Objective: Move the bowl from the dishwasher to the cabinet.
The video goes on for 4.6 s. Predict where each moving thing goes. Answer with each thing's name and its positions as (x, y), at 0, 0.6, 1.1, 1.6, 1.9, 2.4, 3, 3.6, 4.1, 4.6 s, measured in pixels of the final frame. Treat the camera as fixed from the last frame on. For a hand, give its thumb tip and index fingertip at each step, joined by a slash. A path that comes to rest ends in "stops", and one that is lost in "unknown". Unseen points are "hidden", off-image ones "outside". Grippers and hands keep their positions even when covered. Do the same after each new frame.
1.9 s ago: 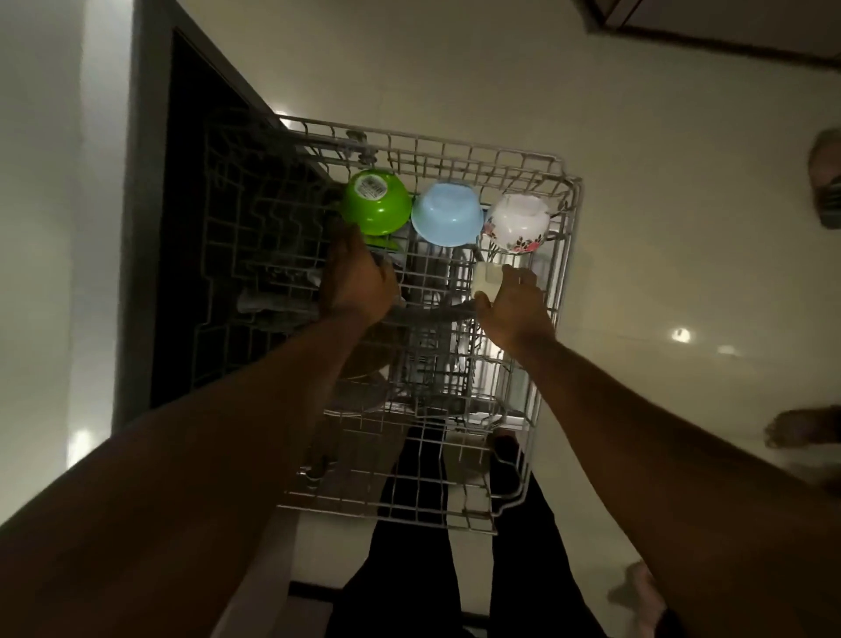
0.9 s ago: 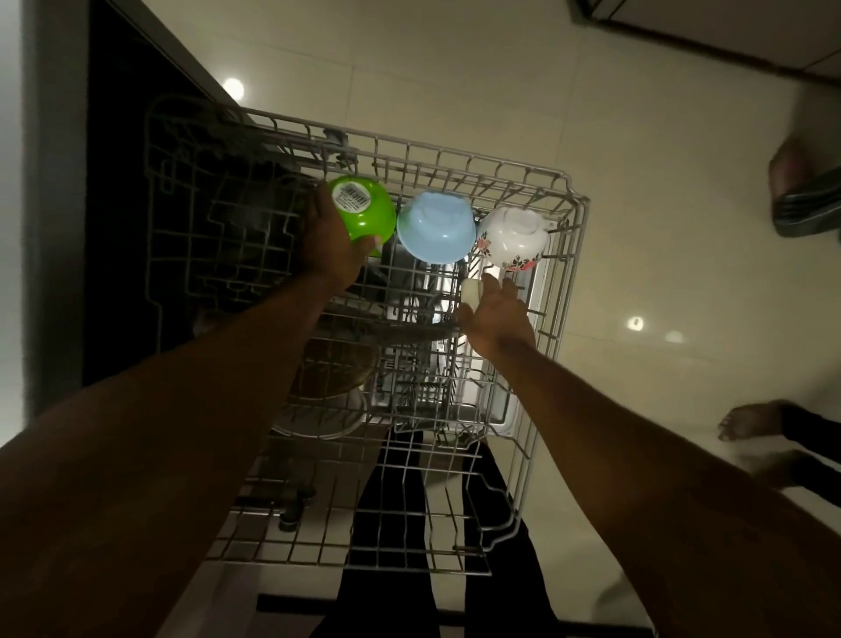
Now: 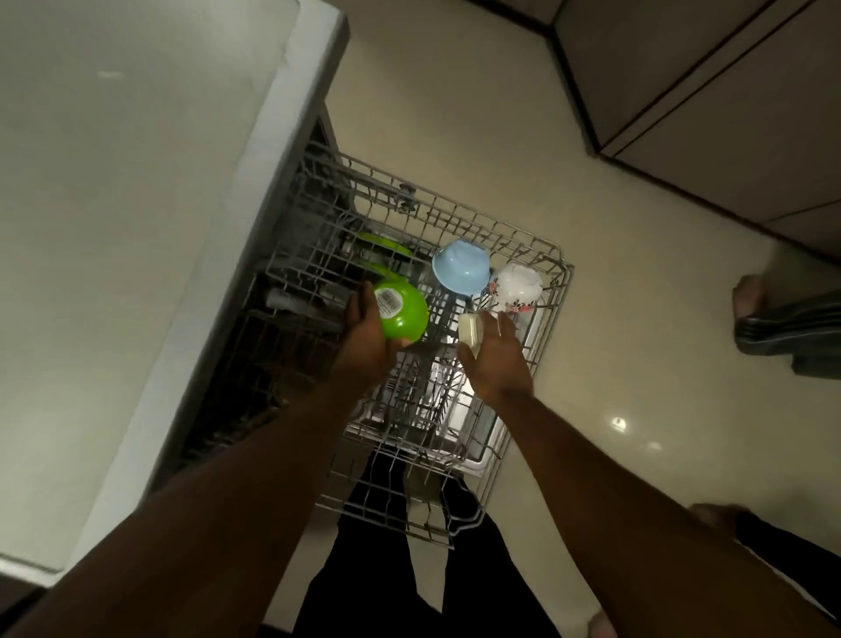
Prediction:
green plastic bowl: (399, 310) (368, 453) outside outside outside outside hidden hidden hidden hidden
small white square bowl: (472, 330) (460, 431) (394, 563) outside outside outside hidden hidden hidden hidden
left hand: (402, 339)/(364, 283) (387, 478)/(310, 432) outside outside outside outside unknown
right hand: (461, 343)/(484, 309) (458, 459)/(467, 402) (402, 600)/(389, 538) outside outside outside unknown

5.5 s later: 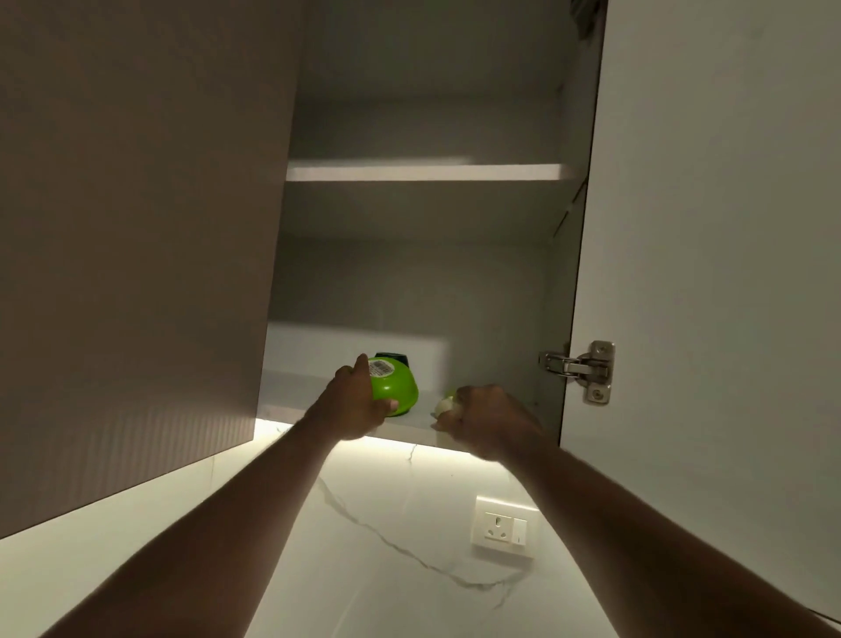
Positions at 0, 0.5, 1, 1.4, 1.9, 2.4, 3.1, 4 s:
green plastic bowl: (392, 385) (389, 396) (389, 397) (385, 402) stops
left hand: (395, 403)/(361, 356) (392, 399)/(365, 383) (399, 402)/(366, 375) (397, 387)/(353, 369) (384, 397)/(335, 394) (394, 513)/(325, 423) outside unknown
right hand: (440, 411)/(459, 417) (446, 405)/(462, 416) (446, 406)/(462, 416) (451, 396)/(471, 386) (479, 403)/(493, 378) (540, 516)/(531, 453) unknown

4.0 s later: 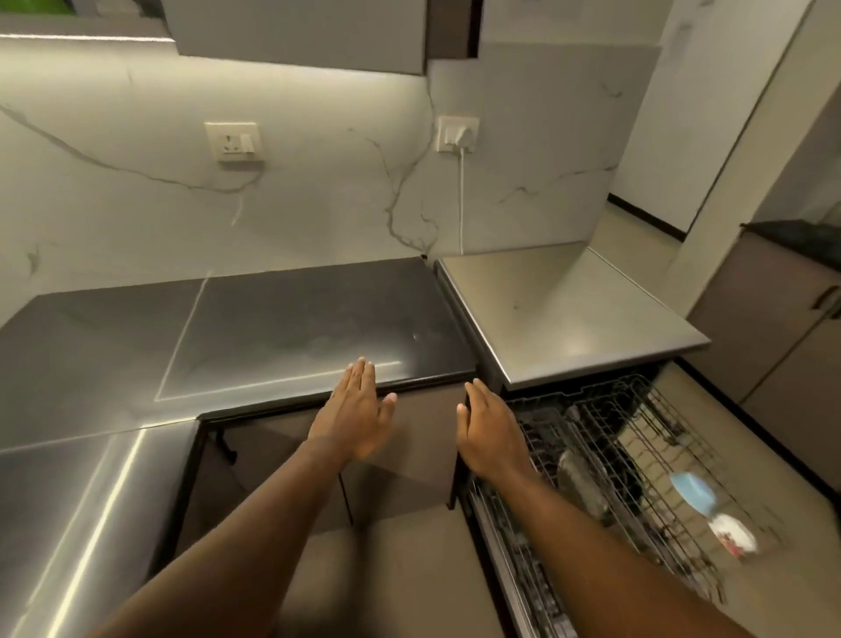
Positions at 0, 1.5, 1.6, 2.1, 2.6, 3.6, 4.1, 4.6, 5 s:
light blue bowl: (694, 492) (694, 492) (694, 492) (694, 492) (706, 499) (682, 480) (667, 465) (643, 482) (589, 475)
white floral bowl: (733, 535) (733, 535) (733, 535) (733, 535) (743, 536) (728, 524) (728, 503) (715, 523) (662, 504)
left hand: (392, 393)/(368, 360) (695, 483)/(679, 453) (691, 482)/(676, 455) (690, 487)/(680, 467) (706, 510)/(694, 477) (688, 493)/(675, 458) (677, 479)/(653, 437) (665, 508)/(625, 452) (616, 499)/(563, 446)
right hand: (463, 406)/(470, 382) (778, 545)/(788, 545) (773, 544)/(786, 545) (746, 522)/(760, 528) (725, 526)/(754, 539) (708, 511)/(758, 534) (706, 495)/(760, 509) (696, 528)/(743, 515) (650, 517)/(691, 486)

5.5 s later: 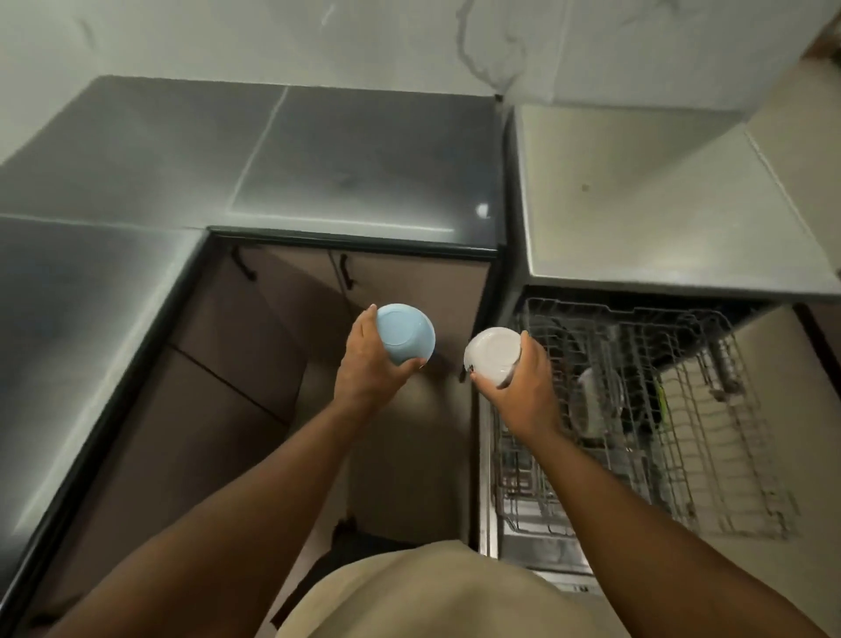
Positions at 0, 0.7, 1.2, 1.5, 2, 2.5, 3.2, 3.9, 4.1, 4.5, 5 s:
light blue bowl: (403, 334) (195, 304) (1, 132) outside outside hidden hidden hidden hidden hidden hidden
white floral bowl: (493, 357) (319, 273) (177, 110) outside outside outside hidden hidden hidden hidden hidden
left hand: (424, 359)/(371, 304) (222, 323)/(142, 280) (54, 161)/outside outside outside unknown
right hand: (474, 376)/(526, 335) (300, 298)/(345, 240) (151, 141)/(203, 63) outside outside unknown

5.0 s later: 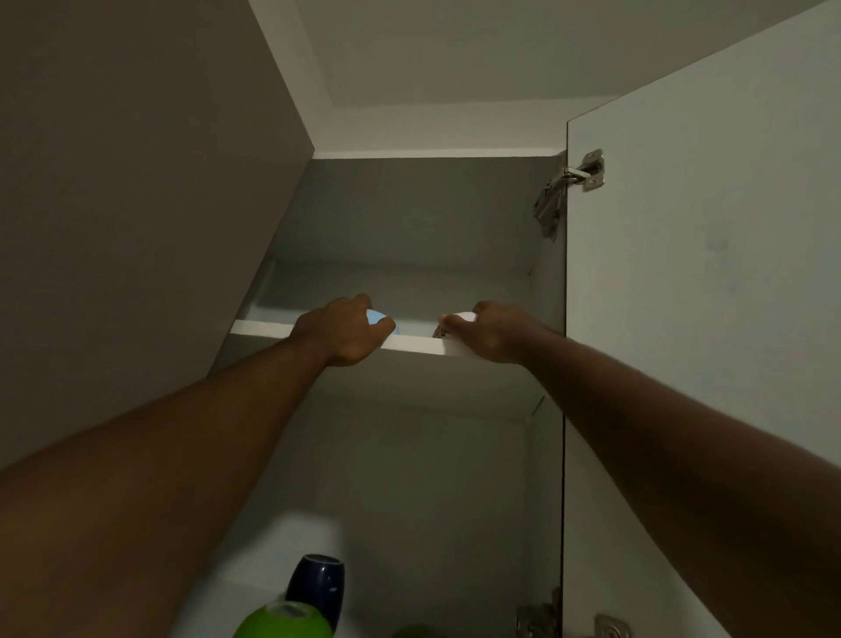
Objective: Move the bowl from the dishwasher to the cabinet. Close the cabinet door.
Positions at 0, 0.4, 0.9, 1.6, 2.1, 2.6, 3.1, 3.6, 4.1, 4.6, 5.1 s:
wall cabinet door: (710, 329) (710, 329) (710, 329) (710, 329) (710, 329) (710, 329) (710, 329) (710, 329) (612, 408) (622, 405) (595, 379)
left hand: (394, 325)/(371, 324) (383, 324)/(362, 320) (387, 321)/(361, 291) (447, 273)/(410, 215) (575, 210)/(510, 125) (777, 143)/(618, 34) outside unknown
right hand: (442, 314)/(470, 324) (440, 320)/(464, 331) (444, 317)/(482, 297) (527, 226)/(553, 184) (699, 168)/(704, 133) outside outside outside outside outside unknown

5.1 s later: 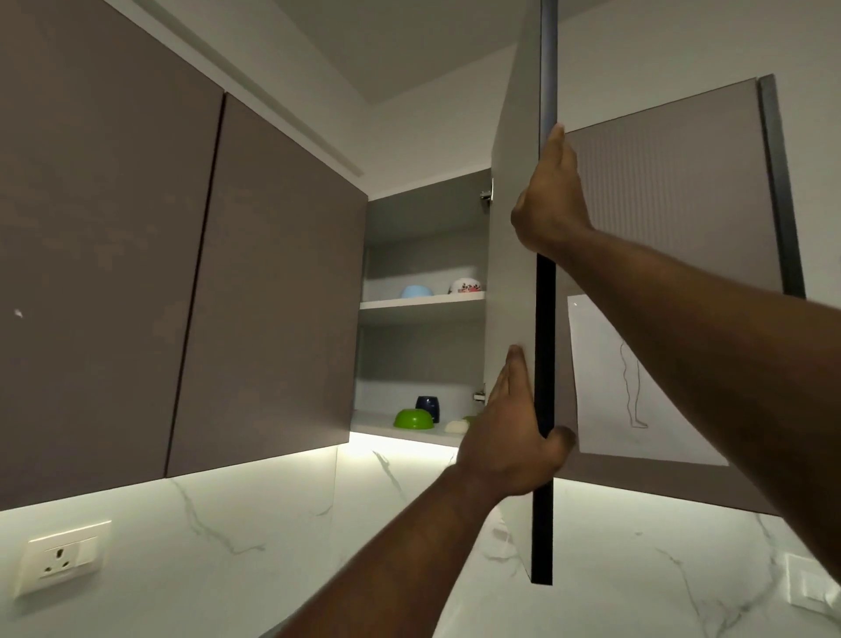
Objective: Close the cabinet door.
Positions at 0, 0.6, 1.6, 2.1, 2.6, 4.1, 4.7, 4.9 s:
wall cabinet door: (522, 296) (451, 305) (413, 303) (407, 333) (416, 345) (433, 346) stops
left hand: (571, 427)/(528, 342) (447, 413)/(420, 331) (328, 439)/(321, 388) (337, 456)/(355, 411) (357, 435)/(373, 408) (381, 450)/(386, 409) (407, 556)/(396, 501) (408, 620)/(391, 559)
right hand: (529, 203)/(567, 124) (407, 221)/(444, 159) (383, 432)/(396, 371) (419, 441)/(403, 414) (414, 432)/(411, 409) (410, 447)/(421, 415) (451, 548)/(467, 516) (457, 613)/(473, 579)

